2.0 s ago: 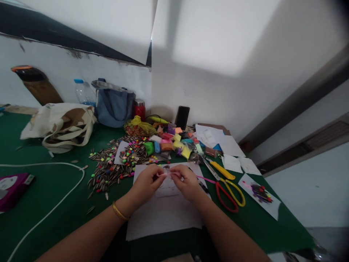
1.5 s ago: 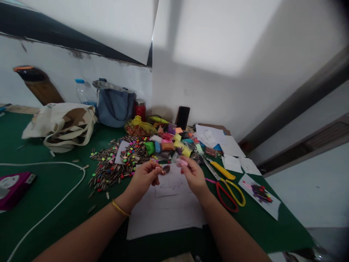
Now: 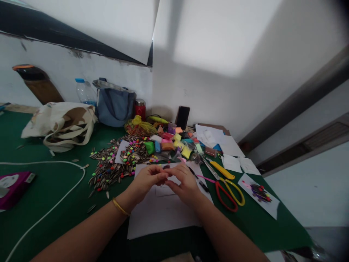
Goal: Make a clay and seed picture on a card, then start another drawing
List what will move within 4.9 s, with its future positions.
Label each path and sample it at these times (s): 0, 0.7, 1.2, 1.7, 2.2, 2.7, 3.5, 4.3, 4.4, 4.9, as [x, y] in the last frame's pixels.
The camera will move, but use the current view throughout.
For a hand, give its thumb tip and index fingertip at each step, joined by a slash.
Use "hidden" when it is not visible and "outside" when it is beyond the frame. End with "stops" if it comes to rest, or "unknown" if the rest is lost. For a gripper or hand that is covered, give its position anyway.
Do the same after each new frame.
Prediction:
small piece of pink clay: [166, 178] [169, 176] [168, 177] [168, 178] [168, 168] [164, 171] [161, 168] [165, 172] stops
plastic packet of light pink clay: hidden hidden [183, 162] [183, 162] [183, 162] [179, 164] [172, 168] [172, 172] [172, 176] [171, 175]
left hand: [168, 174]/[166, 176] [170, 175]/[169, 177] [170, 177]/[170, 175] [169, 178]/[167, 182] [166, 170]/[168, 171] [167, 172]/[166, 174] [161, 167]/[160, 167] [168, 172]/[166, 172] [169, 173]/[166, 173] [165, 176]/[169, 174]
right hand: [166, 180]/[165, 173] [168, 177]/[167, 176] [167, 179]/[166, 178] [171, 179]/[169, 181] [175, 170]/[170, 166] [172, 172]/[175, 160] [179, 172]/[173, 165] [168, 180]/[168, 163] [169, 179]/[167, 165] [168, 180]/[166, 167]

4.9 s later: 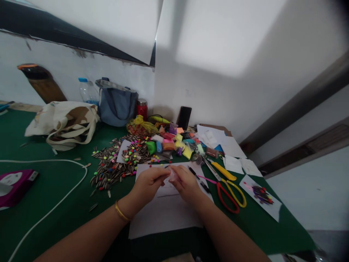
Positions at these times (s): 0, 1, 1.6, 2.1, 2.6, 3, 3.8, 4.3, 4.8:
small piece of pink clay: [168, 172] [167, 174] [167, 177] [168, 176] [170, 175] [169, 175] [168, 179] [168, 179] [169, 175]
plastic packet of light pink clay: [173, 175] [183, 162] stops
left hand: [167, 176]/[170, 174] [165, 168]/[167, 168] [169, 176]/[166, 176] [170, 176]/[167, 169] [168, 176]/[170, 174] [169, 176]/[171, 173] [168, 175]/[169, 177] stops
right hand: [169, 180]/[168, 167] [184, 166]/[180, 157] [164, 181]/[170, 177] [168, 178]/[168, 177] [172, 178]/[168, 175] [171, 177]/[168, 178] [168, 180]/[167, 180] [168, 179]/[169, 179] [171, 177]/[169, 178]

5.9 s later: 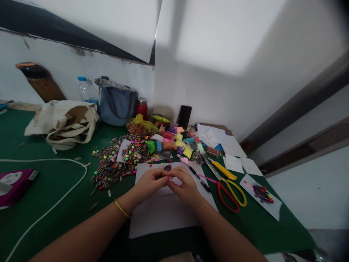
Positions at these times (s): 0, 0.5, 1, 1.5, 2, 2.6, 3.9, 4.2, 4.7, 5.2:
left hand: [172, 177]/[171, 181] [172, 177]/[170, 182] [171, 178]/[170, 183] [171, 176]/[170, 179] [170, 176]/[169, 179] [171, 176]/[168, 181] [167, 173]/[163, 181] stops
right hand: [167, 181]/[165, 175] [167, 181]/[166, 176] [166, 182]/[164, 175] [170, 175]/[171, 176] [171, 175]/[169, 174] [190, 131]/[187, 129] [177, 117]/[189, 119] [183, 120]/[191, 120] [187, 116]/[193, 117] [180, 127]/[183, 130]

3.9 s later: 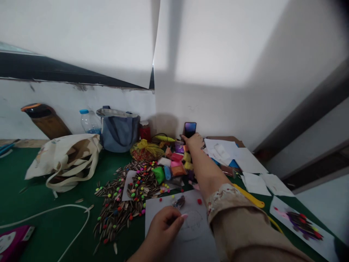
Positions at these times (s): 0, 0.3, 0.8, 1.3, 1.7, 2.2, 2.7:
right hand: [183, 135]/[196, 135] [190, 137]/[198, 135] [194, 132]/[200, 132] [188, 145]/[192, 147] [188, 143]/[193, 145] [189, 139]/[196, 138] [192, 137]/[195, 137]

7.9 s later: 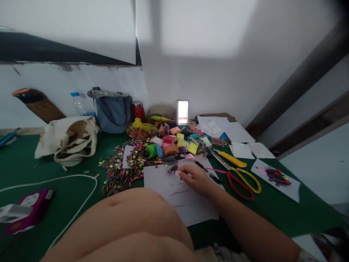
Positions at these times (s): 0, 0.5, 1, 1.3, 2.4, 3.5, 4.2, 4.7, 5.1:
small piece of pink clay: [178, 173] [177, 173] [176, 174] [177, 172] [177, 183] [174, 183] stops
right hand: [179, 173]/[180, 179] [181, 170]/[181, 175] [179, 172]/[178, 179] [179, 171]/[180, 173] [179, 181]/[178, 182] [184, 182]/[177, 181] [182, 186]/[175, 180] stops

